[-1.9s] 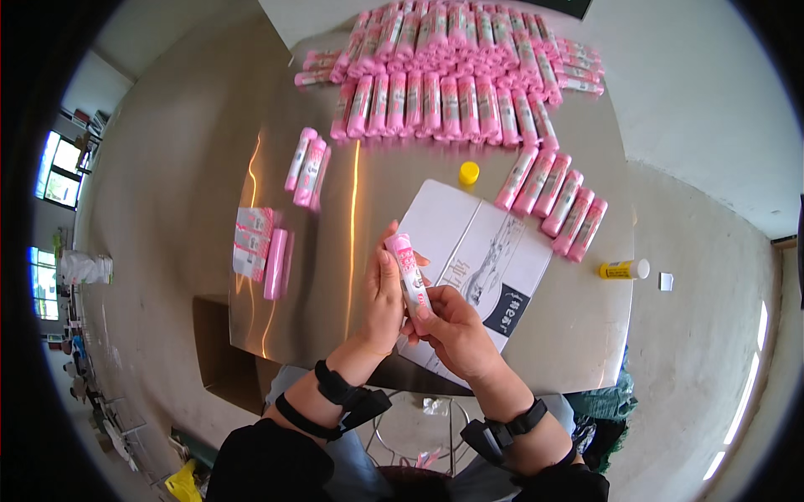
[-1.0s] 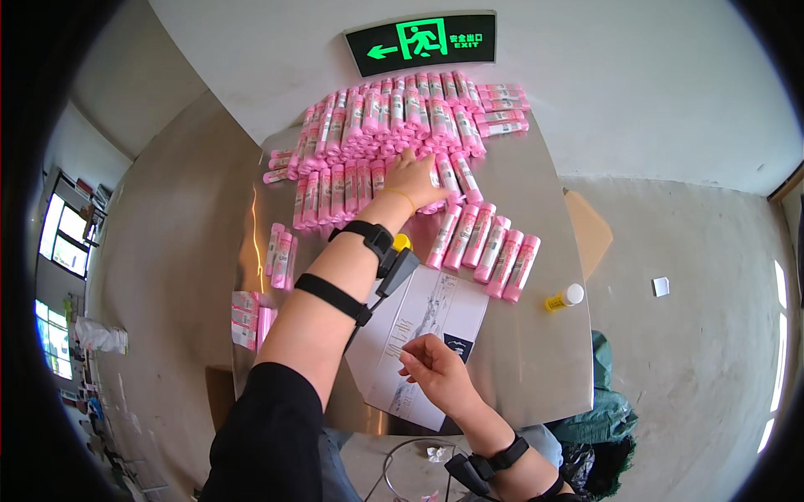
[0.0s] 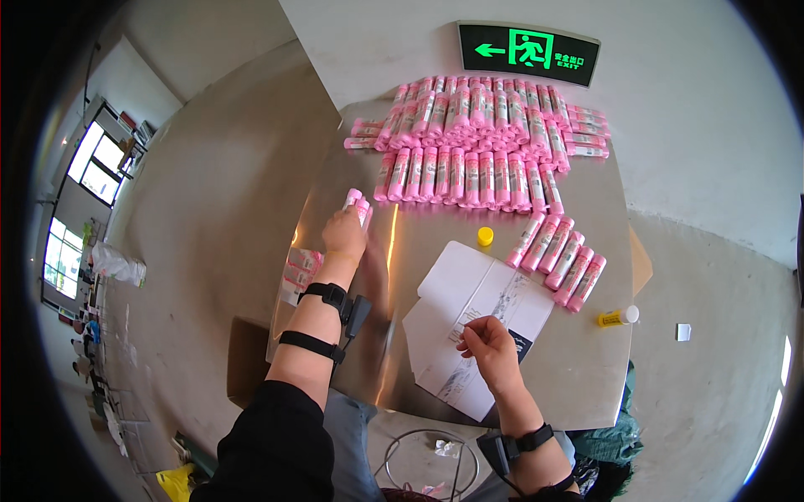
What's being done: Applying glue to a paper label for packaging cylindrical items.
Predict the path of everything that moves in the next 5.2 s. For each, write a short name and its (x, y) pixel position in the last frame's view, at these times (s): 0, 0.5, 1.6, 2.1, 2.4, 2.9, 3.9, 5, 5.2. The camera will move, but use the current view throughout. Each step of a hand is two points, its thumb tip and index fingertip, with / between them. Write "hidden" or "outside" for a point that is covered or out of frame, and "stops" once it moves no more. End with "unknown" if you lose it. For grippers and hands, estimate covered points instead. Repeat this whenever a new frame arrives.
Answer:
pink bag roll with paper label: (358, 217) (445, 303) (433, 316) (431, 315) (432, 314) (441, 323) (452, 327) stops
left hand: (363, 229)/(352, 216) (442, 311)/(448, 287) (424, 302)/(432, 292) (421, 298)/(434, 290) (420, 298)/(436, 290) (434, 307)/(453, 303) (437, 315)/(453, 323) stops
right hand: (466, 331)/(466, 329) (473, 321)/(461, 321) (453, 338)/(448, 338) (459, 339)/(442, 334) (463, 338)/(444, 333) (452, 337)/(443, 339) (469, 331)/(481, 322) (457, 330)/(466, 327) (460, 331)/(467, 331)

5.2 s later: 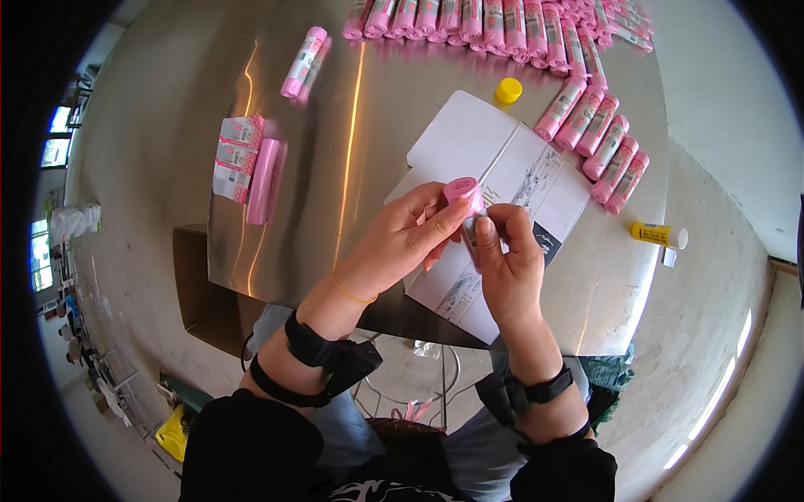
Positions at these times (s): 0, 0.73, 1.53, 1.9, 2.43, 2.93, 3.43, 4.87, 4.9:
pink bag roll with paper label: (472, 223) (474, 231) (471, 255) (472, 255) (473, 257) (472, 257) (480, 257) (549, 189) (554, 186)
left hand: (457, 198)/(467, 211) (450, 200)/(477, 197) (464, 221)/(490, 232) (472, 222)/(490, 245) (479, 230)/(494, 247) (483, 233)/(492, 250) (468, 218)/(494, 242) (493, 189)/(490, 161) (497, 189)/(493, 162)
right hand: (475, 223)/(483, 224) (485, 227)/(473, 220) (489, 240)/(490, 192) (491, 244)/(490, 196) (490, 246)/(487, 200) (487, 249)/(491, 199) (506, 233)/(502, 198) (532, 227)/(524, 208) (534, 226)/(526, 210)

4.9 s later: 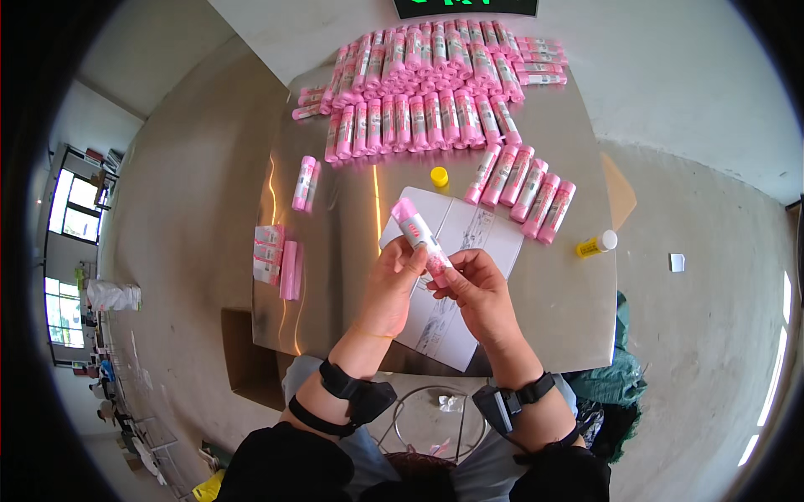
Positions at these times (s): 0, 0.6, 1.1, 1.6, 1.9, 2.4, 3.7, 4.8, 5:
pink bag roll with paper label: (423, 241) (474, 202) (502, 213) (487, 114) (485, 116) (475, 117) stops
pink bag roll with paper label: (303, 183) (303, 183) (303, 183) (303, 183) (303, 183) (291, 173) (413, 253) (401, 257) (402, 256)
left hand: (420, 251)/(423, 235) (450, 196)/(458, 207) (488, 205)/(489, 201) (498, 122)/(465, 97) (486, 146)/(473, 116) (337, 171)/(329, 167) (404, 260)/(423, 246) (405, 267)/(409, 243) (404, 266)/(408, 242)
right hand: (452, 270)/(448, 261) (498, 249)/(495, 239) (500, 244)/(500, 242) (487, 253)/(487, 256) (486, 254)/(484, 257) (476, 255)/(476, 259) (440, 278)/(428, 275) (436, 284)/(428, 275) (438, 282)/(435, 278)

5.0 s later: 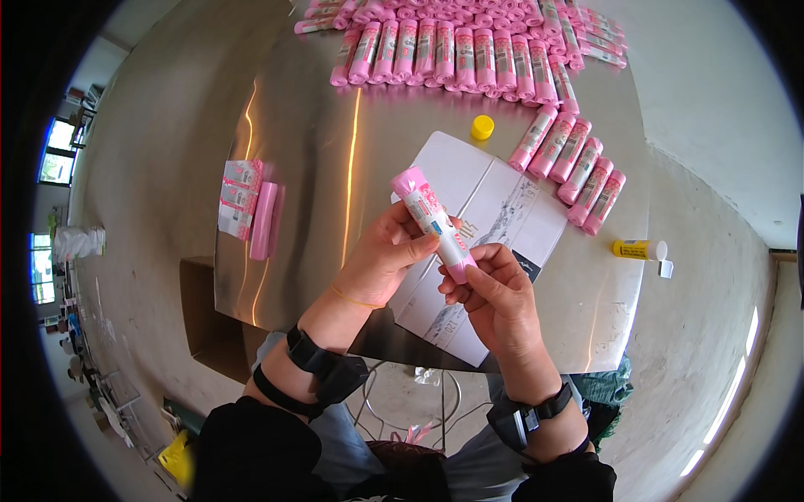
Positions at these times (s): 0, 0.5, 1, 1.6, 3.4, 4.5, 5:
pink bag roll with paper label: (436, 226) (434, 227) (188, 164) (403, 54) (419, 44) stops
white and brown cardboard sheet: (475, 242) (475, 242) (475, 242) (475, 242) (473, 238) (343, 239) (373, 241)
left hand: (435, 240)/(438, 205) (440, 245)/(436, 211) (334, 209)/(316, 161) (411, 57)/(394, 64) (411, 271)/(412, 269) (321, 303)/(322, 286) (325, 321)/(330, 303)
right hand: (476, 266)/(468, 258) (476, 265)/(470, 259) (473, 267)/(465, 262) (495, 252)/(489, 254) (497, 293)/(494, 294) (461, 335)/(456, 332) (453, 349)/(485, 320)

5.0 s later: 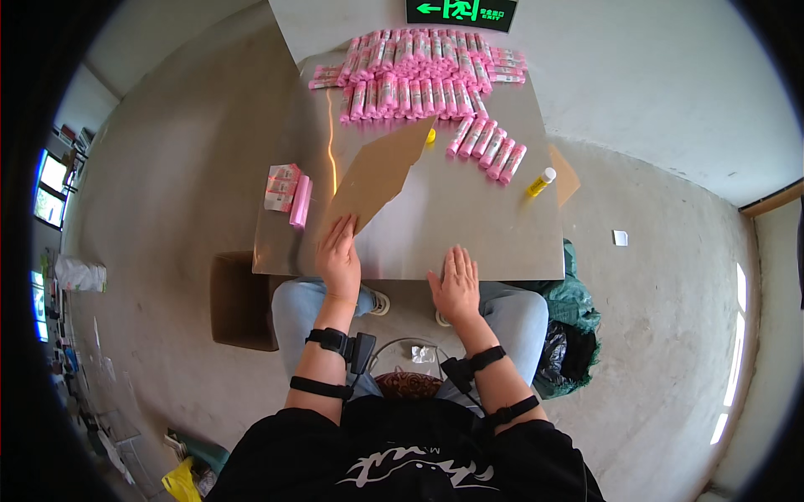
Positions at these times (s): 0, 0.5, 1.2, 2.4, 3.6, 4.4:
white and brown cardboard sheet: (377, 178) (382, 182) (385, 181) (436, 211) (343, 306) (390, 305)
left hand: (349, 234)/(353, 216) (359, 243)/(364, 221) (363, 242)/(365, 220) (410, 232)/(393, 205) (287, 232)/(337, 190) (278, 248)/(333, 220)
right hand: (432, 272)/(450, 250) (416, 210)/(438, 182) (417, 240)/(437, 209) (462, 245)/(484, 224) (420, 356)/(402, 343) (463, 346)/(448, 334)

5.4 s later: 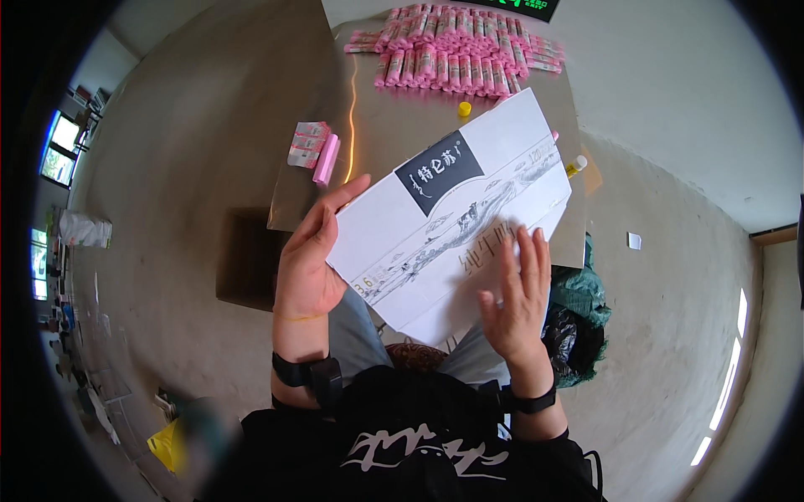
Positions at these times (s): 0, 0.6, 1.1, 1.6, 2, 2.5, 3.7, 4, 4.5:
white and brown cardboard sheet: (452, 220) (452, 228) (479, 245) (462, 215) (449, 210) (457, 207) stops
left hand: (324, 207)/(361, 180) (338, 208)/(371, 189) (382, 220)/(404, 209) (350, 196)/(380, 190) (321, 167)/(312, 157) (411, 200)/(415, 181) (459, 204)/(462, 181) (436, 188)/(434, 165) (317, 149)/(312, 138)
right hand: (483, 284)/(504, 238) (397, 343)/(410, 282) (391, 301)/(404, 231) (515, 255)/(520, 243) (512, 192)/(516, 188) (461, 218)/(472, 192) (464, 220)/(475, 196) stops

